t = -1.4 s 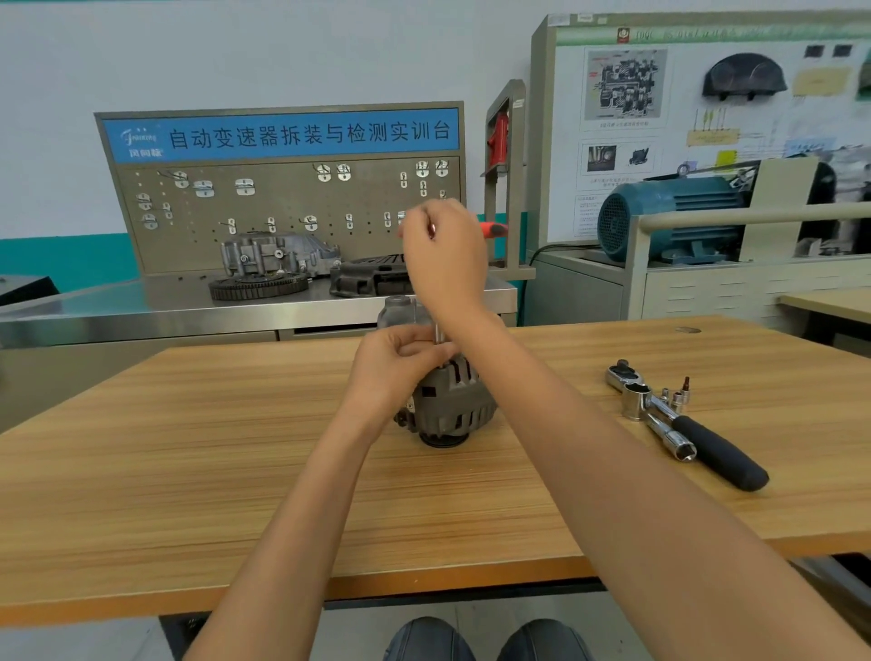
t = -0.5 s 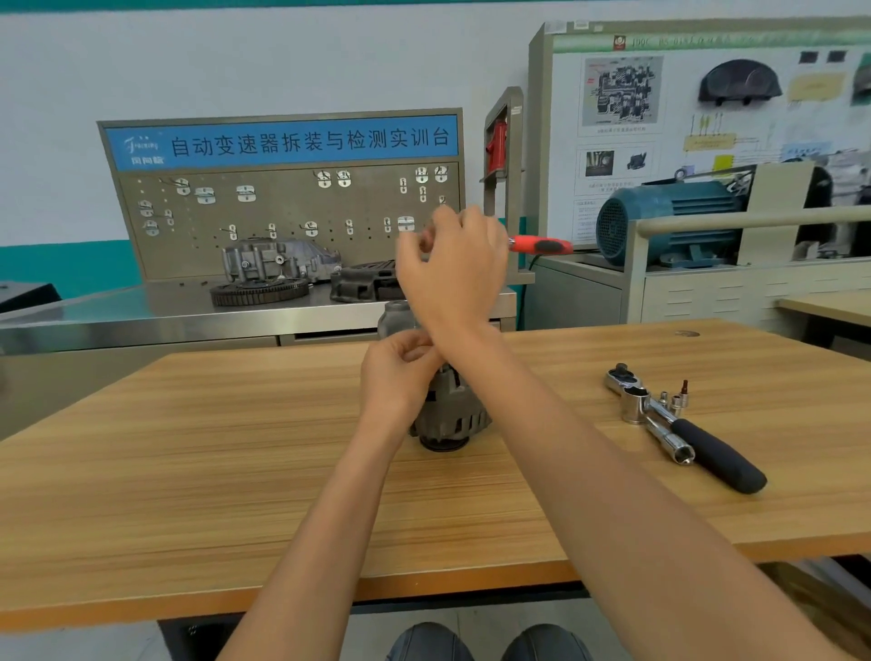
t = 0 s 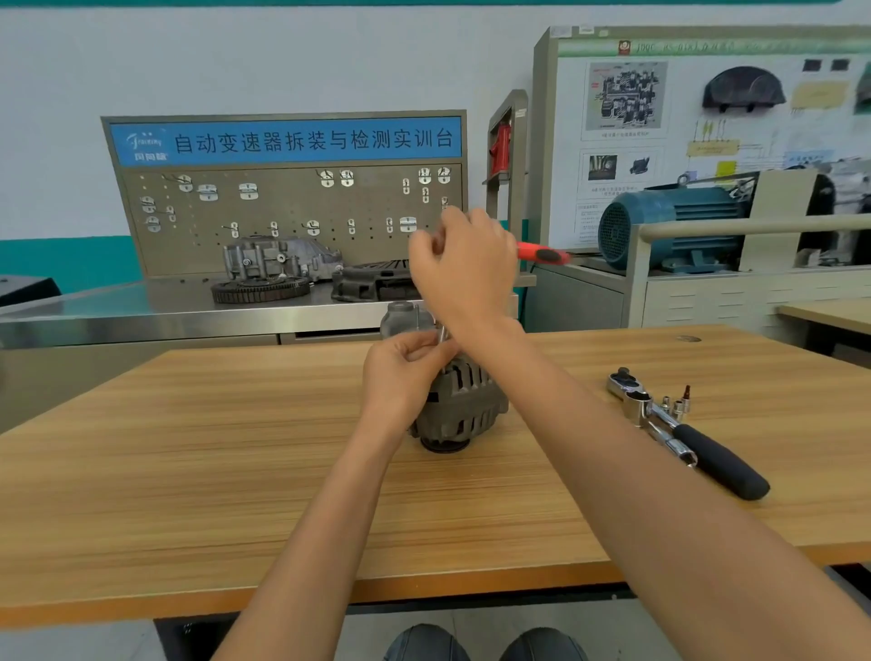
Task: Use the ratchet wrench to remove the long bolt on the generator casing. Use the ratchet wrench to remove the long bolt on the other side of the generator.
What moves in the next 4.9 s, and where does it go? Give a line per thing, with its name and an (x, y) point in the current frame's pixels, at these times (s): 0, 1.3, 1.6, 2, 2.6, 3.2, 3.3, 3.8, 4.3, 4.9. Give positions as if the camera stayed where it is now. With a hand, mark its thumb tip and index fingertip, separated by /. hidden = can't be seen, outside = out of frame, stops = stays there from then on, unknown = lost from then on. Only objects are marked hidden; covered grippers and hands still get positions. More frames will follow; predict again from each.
red-handled ratchet wrench: (514, 251) (442, 238) (445, 243) (451, 249) (505, 236) (535, 313) (552, 344) (530, 366) (531, 384) (527, 402)
long metal bolt: hidden hidden hidden hidden hidden (443, 346) (442, 343) (338, 363) (346, 456) (347, 449)
left hand: (457, 339)/(451, 330) (452, 339)/(454, 335) (460, 333)/(461, 330) (456, 339)/(458, 336) (444, 357)/(456, 352) (455, 350)/(454, 338) (456, 347)/(450, 341) (355, 323)/(358, 325) (356, 426)/(345, 420) (454, 355)/(404, 339)
right hand: (428, 226)/(432, 254) (431, 228)/(425, 252) (464, 190)/(451, 232) (429, 194)/(429, 237) (445, 260)/(425, 232) (528, 294)/(537, 276) (542, 323)/(552, 308) (513, 344)/(517, 329) (516, 348)/(500, 359) (529, 345)/(510, 367)

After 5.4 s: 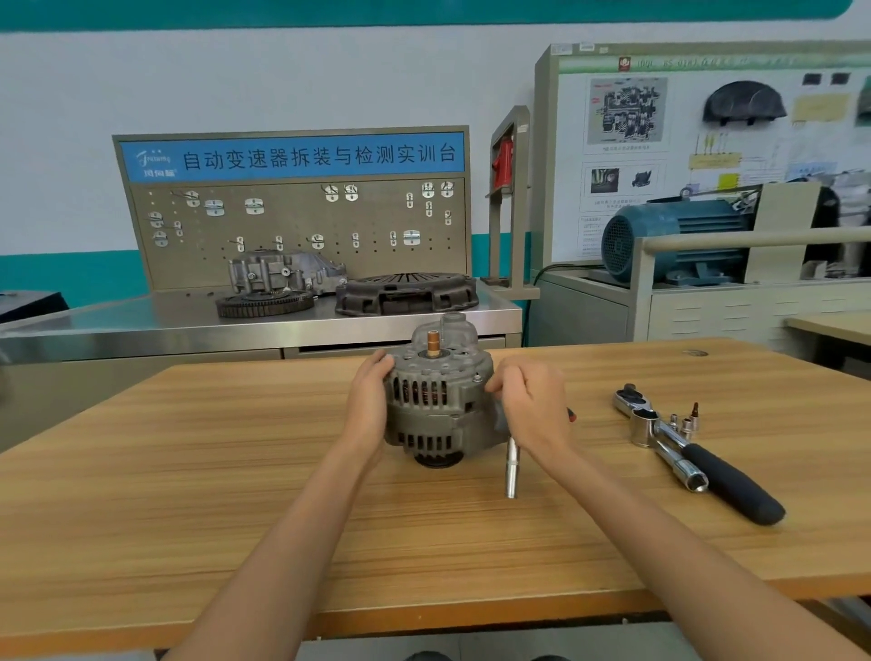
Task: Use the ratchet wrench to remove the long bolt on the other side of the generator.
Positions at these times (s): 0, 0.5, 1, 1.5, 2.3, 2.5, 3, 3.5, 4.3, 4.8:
red-handled ratchet wrench: (517, 436) (500, 294) (487, 280) (486, 278) (516, 288) (508, 285) (498, 283) (448, 279) (454, 279) (510, 283)
left hand: (390, 359)/(395, 351) (384, 353)/(407, 347) (384, 351)/(408, 347) (392, 326)/(409, 306) (458, 355)/(455, 370) (467, 350)/(483, 345) (470, 344)/(481, 344) (468, 343)/(480, 345) (466, 345)/(484, 342) (456, 355)/(464, 360)
right hand: (505, 368)/(491, 397) (451, 267)/(470, 292) (439, 267)/(455, 287) (436, 263)/(451, 283) (439, 281)/(448, 282) (446, 266)/(448, 294) (452, 255)/(445, 296) (461, 233)/(473, 277) (474, 241)/(471, 278) (439, 262)/(436, 294)

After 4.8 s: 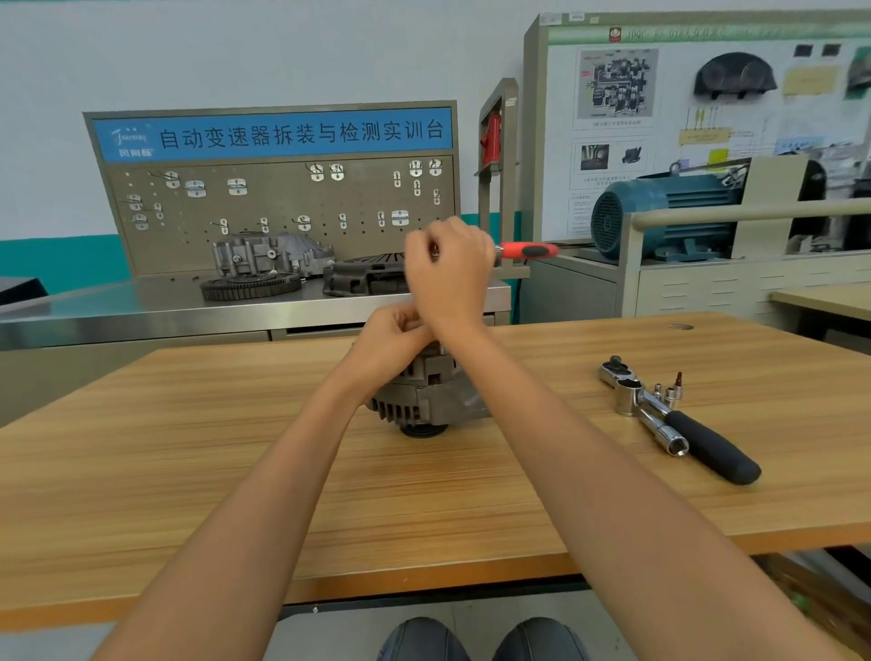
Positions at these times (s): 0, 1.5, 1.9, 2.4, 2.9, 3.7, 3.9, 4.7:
red-handled ratchet wrench: (493, 251) (492, 247) (435, 246) (480, 245) (482, 245) (438, 263) (499, 247) (483, 247)
right hand: (420, 230)/(418, 264) (418, 227)/(416, 262) (418, 227)/(417, 258) (429, 223)/(414, 261) (410, 233)/(413, 264) (431, 213)/(432, 240) (412, 233)/(408, 263) (424, 232)/(426, 259)

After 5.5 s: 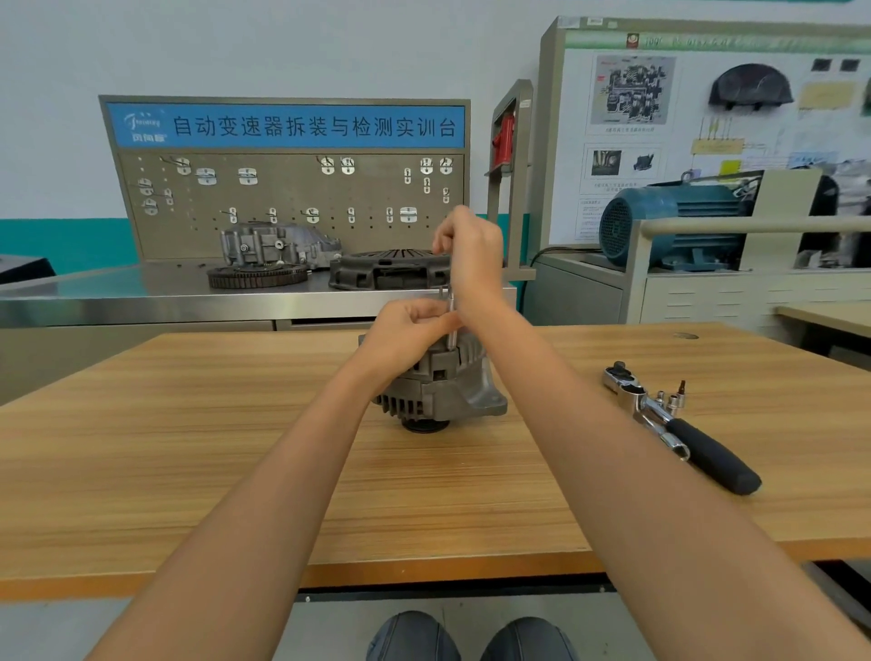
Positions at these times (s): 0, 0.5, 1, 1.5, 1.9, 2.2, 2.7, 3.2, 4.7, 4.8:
red-handled ratchet wrench: (450, 279) (450, 286) (452, 274) (447, 251) (492, 237) (427, 245) (498, 242) (424, 244) (437, 245) (442, 246)
left hand: (464, 317)/(473, 317) (464, 318)/(474, 316) (457, 309)/(474, 315) (459, 312)/(475, 318) (435, 324)/(443, 341) (462, 312)/(479, 323) (445, 327)/(454, 345) (463, 318)/(473, 328) stops
right hand: (446, 218)/(449, 245) (452, 221)/(456, 248) (439, 217)/(410, 204) (444, 230)/(427, 239) (445, 237)/(447, 239) (414, 239)/(390, 252) (468, 232)/(464, 244) (409, 242)/(390, 247) (418, 242)/(401, 243) (427, 243)/(421, 240)

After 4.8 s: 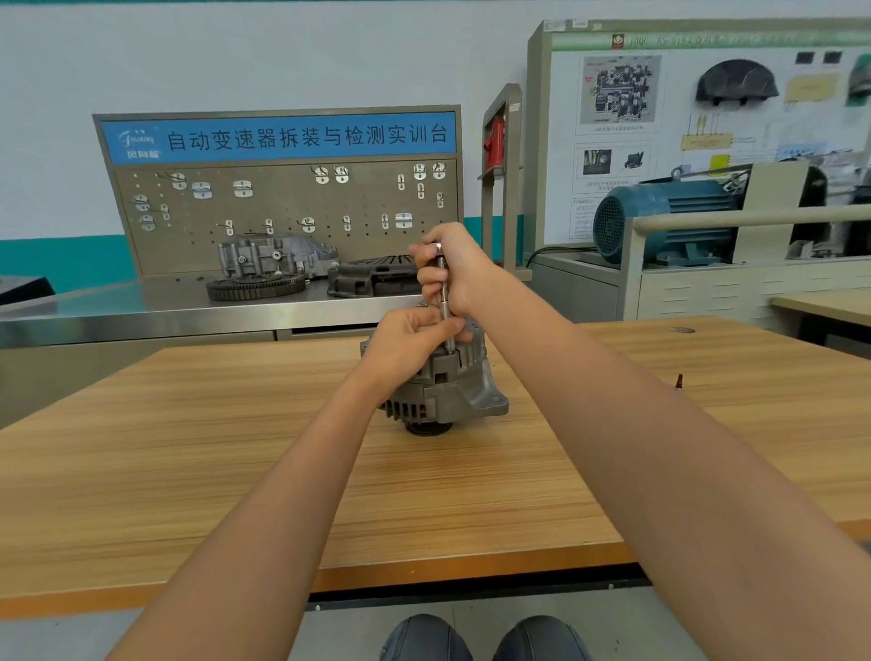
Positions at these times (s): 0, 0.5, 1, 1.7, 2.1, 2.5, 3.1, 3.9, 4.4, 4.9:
red-handled ratchet wrench: (438, 252) (497, 244) (425, 249) (418, 249) (421, 247) (500, 243) (425, 250) (418, 251) (395, 255) (447, 254)
left hand: (460, 322)/(468, 328) (434, 339)/(438, 351) (461, 323)/(472, 329) (459, 320)/(470, 327) (460, 319)/(472, 325) (447, 328)/(464, 348) (457, 317)/(473, 324) (458, 317)/(470, 329) (459, 318)/(472, 320) (463, 316)/(475, 327)
right hand: (424, 250)/(418, 247) (464, 237)/(464, 245) (408, 247)/(382, 255) (404, 247)/(378, 259) (409, 245)/(379, 260) (464, 237)/(461, 242) (412, 246)/(381, 267) (417, 239)/(409, 249) (401, 246)/(386, 253) (460, 234)/(453, 235)

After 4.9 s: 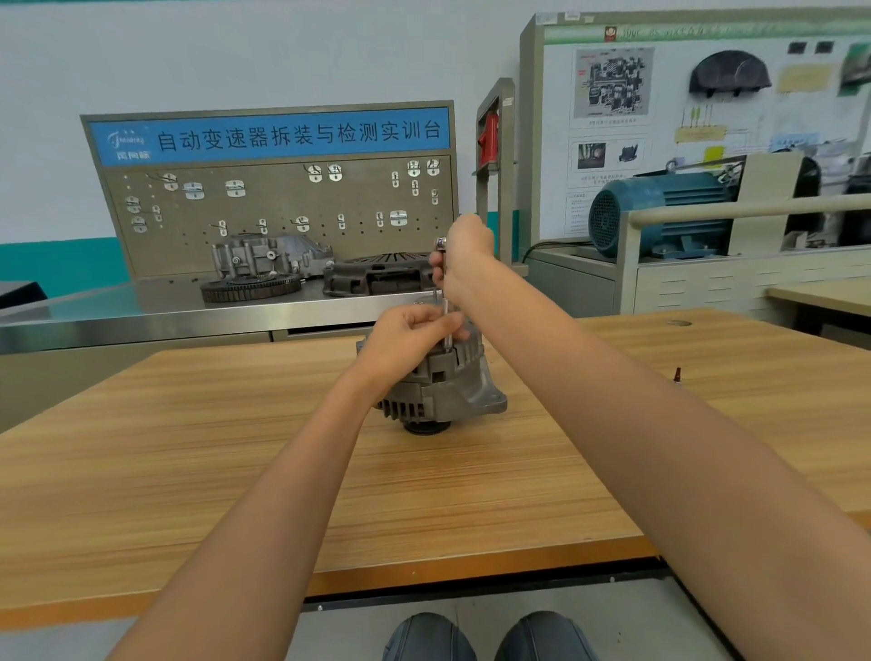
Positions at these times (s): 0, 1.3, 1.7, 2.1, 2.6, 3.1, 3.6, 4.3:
red-handled ratchet wrench: (442, 251) (439, 263) (422, 248) (506, 255) (507, 246) (492, 241) (483, 241) (435, 249)
left hand: (460, 314)/(472, 325) (455, 323)/(464, 332) (460, 315)/(474, 323) (457, 322)/(471, 341) (438, 327)/(446, 344) (431, 330)/(437, 342) (449, 323)/(458, 334) (460, 314)/(472, 319)
right hand: (455, 231)/(448, 232) (427, 237)/(420, 234) (410, 239)/(393, 229) (475, 240)/(466, 237) (467, 234)/(459, 228) (455, 228)/(438, 228) (454, 235)/(433, 228) (424, 240)/(401, 228)

